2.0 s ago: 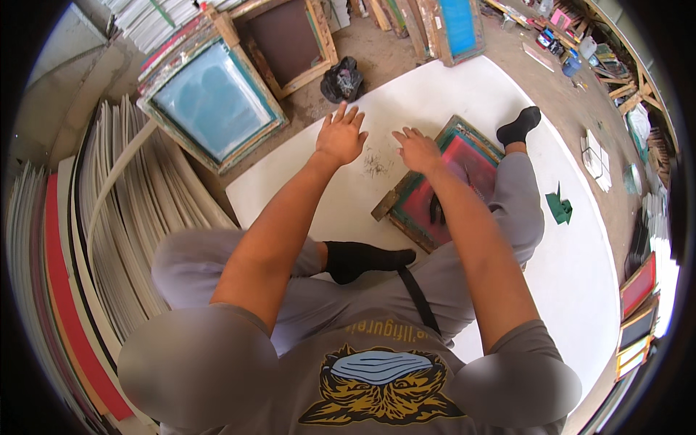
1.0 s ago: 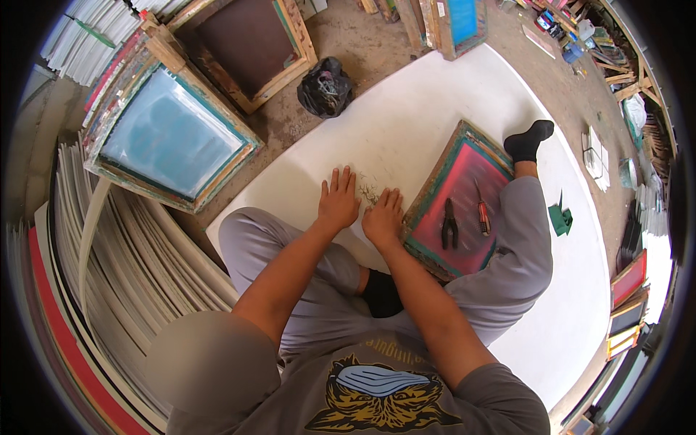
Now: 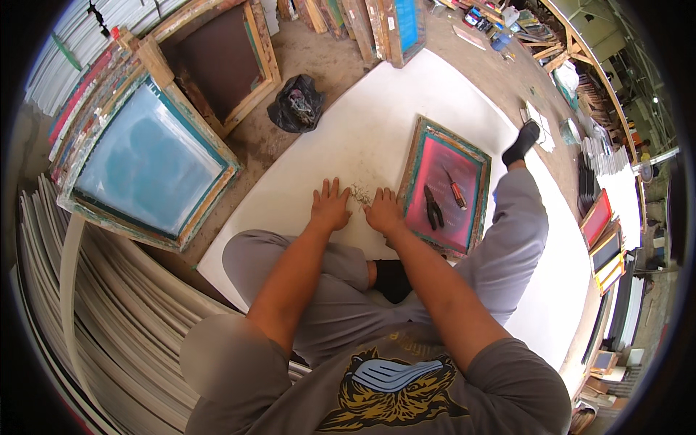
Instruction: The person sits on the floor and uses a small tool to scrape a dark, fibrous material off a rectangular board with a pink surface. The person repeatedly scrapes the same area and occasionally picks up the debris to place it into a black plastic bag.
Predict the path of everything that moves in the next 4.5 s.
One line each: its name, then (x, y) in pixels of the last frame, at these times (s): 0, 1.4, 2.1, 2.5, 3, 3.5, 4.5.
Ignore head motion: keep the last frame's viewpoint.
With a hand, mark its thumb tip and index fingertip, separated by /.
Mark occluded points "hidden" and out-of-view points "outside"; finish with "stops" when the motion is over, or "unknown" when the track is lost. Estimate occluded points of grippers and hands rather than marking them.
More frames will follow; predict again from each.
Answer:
left hand: (349, 214)/(347, 188) (348, 211)/(346, 189) (342, 223)/(344, 196) (339, 214)/(341, 189) (339, 214)/(347, 194) (334, 209)/(337, 193) (330, 173)/(323, 172)
right hand: (366, 207)/(380, 189) (351, 225)/(365, 202) (353, 224)/(373, 202) (350, 209)/(366, 187) (347, 246)/(356, 220) (355, 219)/(363, 199) (351, 205)/(354, 203)

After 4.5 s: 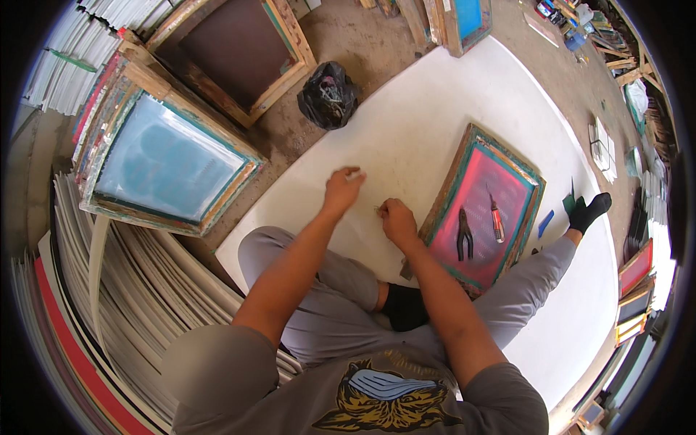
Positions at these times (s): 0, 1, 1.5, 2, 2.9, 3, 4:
black plastic bag: (328, 97) (304, 127) stops
small pile of dark debris: (382, 210) (348, 153) (314, 130) hidden hidden hidden hidden
left hand: (361, 174)/(356, 169) (318, 153)/(305, 157) (297, 156)/(309, 160) (350, 160)/(350, 156) (363, 216)/(373, 197) (362, 216)/(372, 197) (358, 207)/(369, 197)
right hand: (381, 211)/(384, 208) (343, 151)/(344, 156) (312, 130)/(315, 127) (369, 162)/(370, 145) (365, 228)/(394, 209) (365, 228)/(394, 209) (362, 239)/(384, 215)

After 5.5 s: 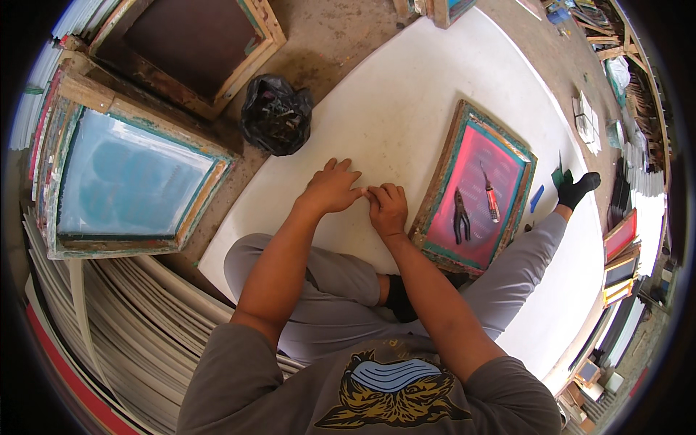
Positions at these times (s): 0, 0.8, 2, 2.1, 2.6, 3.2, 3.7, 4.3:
left hand: (361, 192)/(356, 175) (327, 167)/(318, 156) (337, 168)/(339, 154) (356, 187)/(361, 162) (358, 207)/(364, 178) (359, 193)/(356, 167) stops
right hand: (370, 194)/(372, 190) (361, 161)/(363, 164) (356, 155)/(353, 135) (380, 194)/(397, 171) (354, 214)/(380, 189) (373, 190)/(377, 187) (373, 201)/(374, 186) (378, 193)/(387, 187)

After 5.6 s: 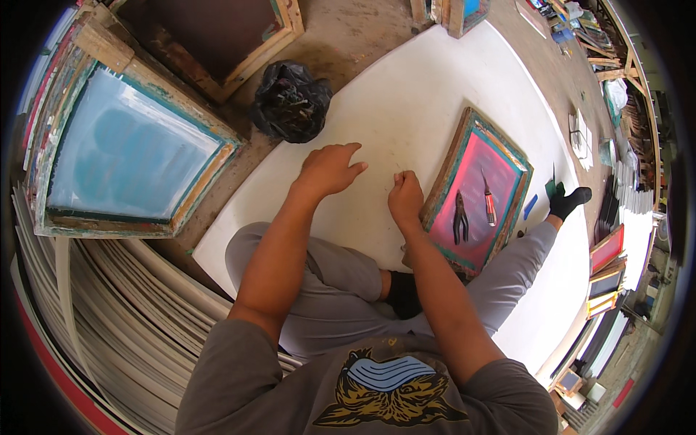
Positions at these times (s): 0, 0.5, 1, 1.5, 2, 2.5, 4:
wooden frame with pink screen: (475, 195) (475, 195) (475, 195) (475, 195) (475, 195) (475, 195) (465, 174)
left hand: (363, 166)/(358, 149) (295, 124)/(289, 126) (337, 144)/(333, 140) (349, 166)/(343, 158) (352, 164)/(346, 157) (328, 131)/(322, 132) (375, 133)/(364, 122)
right hand: (396, 175)/(399, 178) (307, 101)/(311, 103) (357, 150)/(357, 138) (384, 194)/(388, 188) (384, 189)/(387, 189) (357, 148)/(362, 148) (410, 206)/(425, 181)

